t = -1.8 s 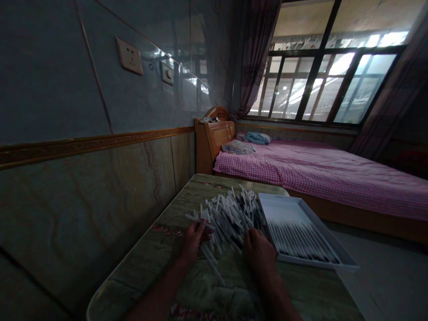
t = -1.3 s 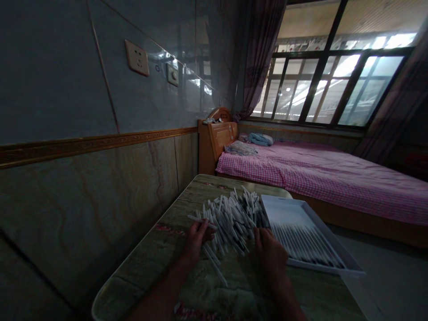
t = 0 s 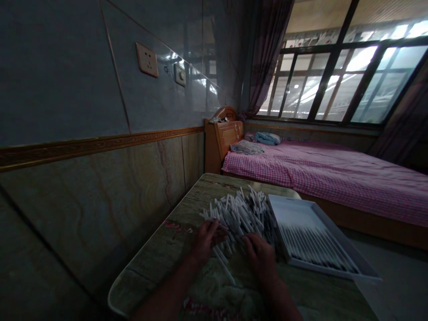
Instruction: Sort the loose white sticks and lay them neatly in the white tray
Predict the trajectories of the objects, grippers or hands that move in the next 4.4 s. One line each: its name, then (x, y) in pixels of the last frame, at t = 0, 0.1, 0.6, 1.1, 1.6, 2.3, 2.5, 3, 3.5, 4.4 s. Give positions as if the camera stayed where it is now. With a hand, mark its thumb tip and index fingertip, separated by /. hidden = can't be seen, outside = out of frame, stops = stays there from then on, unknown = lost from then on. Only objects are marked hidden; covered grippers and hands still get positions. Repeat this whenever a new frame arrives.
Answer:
white stick: (215, 224) (221, 228) (219, 227) (215, 222) (216, 223) (223, 228) stops
left hand: (219, 221)/(218, 223) (223, 225)/(222, 227) (223, 225)/(223, 227) (215, 222)/(216, 220) (217, 224)/(217, 222) (223, 226)/(219, 224) (225, 227)/(221, 226) (227, 229)/(223, 228) stops
right hand: (245, 238)/(241, 242) (240, 242)/(239, 248) (249, 232)/(247, 244) (273, 246)/(267, 246) (265, 240)/(260, 238) (238, 238)/(236, 236) (238, 238)/(237, 237) (240, 241)/(237, 240) (239, 237)/(237, 239) (238, 239)/(233, 242)

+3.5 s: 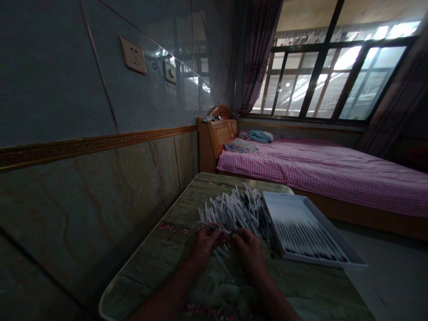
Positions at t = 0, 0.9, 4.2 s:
white stick: (216, 228) (215, 229) (234, 250)
left hand: (223, 228)/(219, 227) (222, 229)/(218, 228) (240, 246)/(233, 248)
right hand: (234, 235)/(233, 237) (234, 237)/(228, 241) (252, 260)/(245, 265)

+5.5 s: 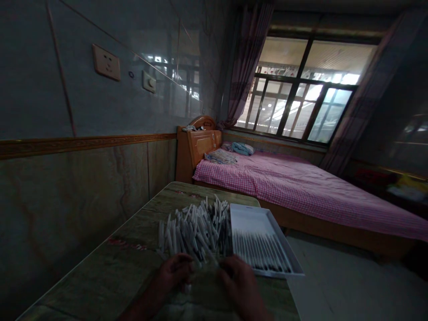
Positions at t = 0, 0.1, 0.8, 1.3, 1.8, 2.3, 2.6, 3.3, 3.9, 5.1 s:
white stick: (214, 260) (244, 244) (282, 246) hidden hidden hidden hidden hidden hidden hidden
white stick: hidden hidden hidden (181, 282) (184, 274) (186, 271) (173, 258) (176, 257) (168, 256) (176, 254)
left hand: (192, 265)/(191, 261) (190, 263)/(191, 263) (184, 256)/(187, 259) (168, 246)/(174, 254) (177, 253)/(179, 265) (186, 263)/(189, 267) (169, 249)/(175, 257) (175, 258)/(177, 253) (167, 246)/(169, 250) (176, 256)/(180, 254)
right hand: (224, 270)/(220, 275) (252, 253)/(247, 253) (290, 253)/(290, 254) (208, 291)/(202, 287) (200, 280)/(196, 283) (194, 279)/(193, 286) (198, 270)/(194, 272) (206, 264)/(203, 268) (194, 267)/(193, 272) (221, 243)/(218, 249)

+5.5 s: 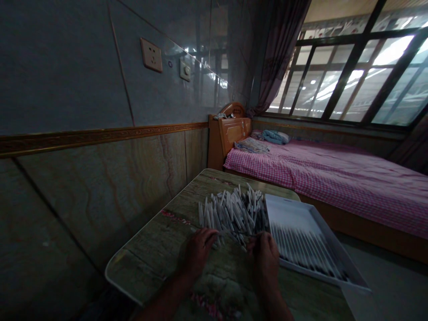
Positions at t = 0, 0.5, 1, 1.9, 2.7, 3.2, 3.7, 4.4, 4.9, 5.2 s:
white stick: (215, 234) (214, 236) (215, 238) (233, 229) (217, 233) (211, 231) (218, 234) stops
left hand: (217, 236)/(220, 235) (221, 240)/(221, 239) (224, 244)/(224, 243) (217, 240)/(219, 233) (212, 227)/(213, 228) (212, 227)/(214, 227) (216, 232)/(214, 229) (222, 235)/(219, 232) stops
right hand: (264, 231)/(257, 238) (268, 233)/(260, 239) (265, 234)/(258, 237) (246, 239)/(240, 239) (255, 250)/(247, 245) (266, 259)/(262, 260) (233, 243)/(232, 240) (230, 244)/(229, 237) (236, 240)/(237, 236) (235, 240)/(235, 236)

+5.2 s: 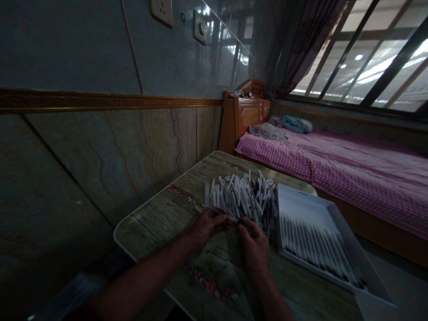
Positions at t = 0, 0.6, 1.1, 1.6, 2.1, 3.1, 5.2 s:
white stick: (223, 217) (223, 217) (222, 220) (221, 221) (223, 220) (223, 219) (241, 214)
left hand: (226, 217)/(224, 214) (227, 218)/(224, 215) (231, 223)/(228, 221) (232, 223)/(228, 221) (231, 221)/(227, 221) (232, 221)/(228, 224) (227, 168)/(228, 167)
right hand: (239, 225)/(240, 221) (239, 226)/(238, 224) (240, 232)/(236, 240) (239, 231)/(235, 239) (240, 230)/(236, 242) (238, 231)/(234, 243) (247, 224)/(241, 223)

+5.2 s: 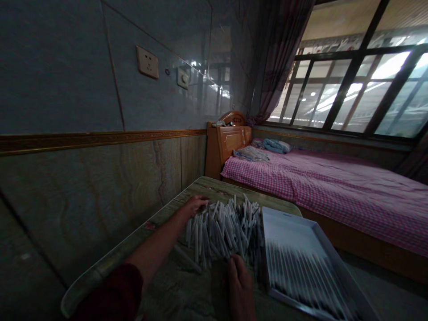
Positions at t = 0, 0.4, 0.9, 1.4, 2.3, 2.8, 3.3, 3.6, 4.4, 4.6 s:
white stick: (225, 249) (219, 249) (212, 248) (211, 248) (209, 251) (261, 224) (266, 227) (266, 231) hidden hidden
left hand: (211, 196)/(212, 194) (200, 224)/(198, 224) (200, 224)/(197, 225) (201, 230)/(200, 228) (203, 230)/(203, 224) (180, 217)/(182, 213) (181, 217)/(182, 213) (185, 218)/(186, 214) (184, 219)/(186, 215) (181, 220)/(184, 215)
right hand: (231, 261)/(226, 260) (224, 265)/(221, 258) (221, 267)/(218, 260) (222, 272)/(220, 261) (215, 268)/(214, 280) (262, 235)/(257, 238) (270, 228)/(269, 234) (268, 228)/(268, 234) (266, 230)/(269, 243) (270, 229)/(271, 238)

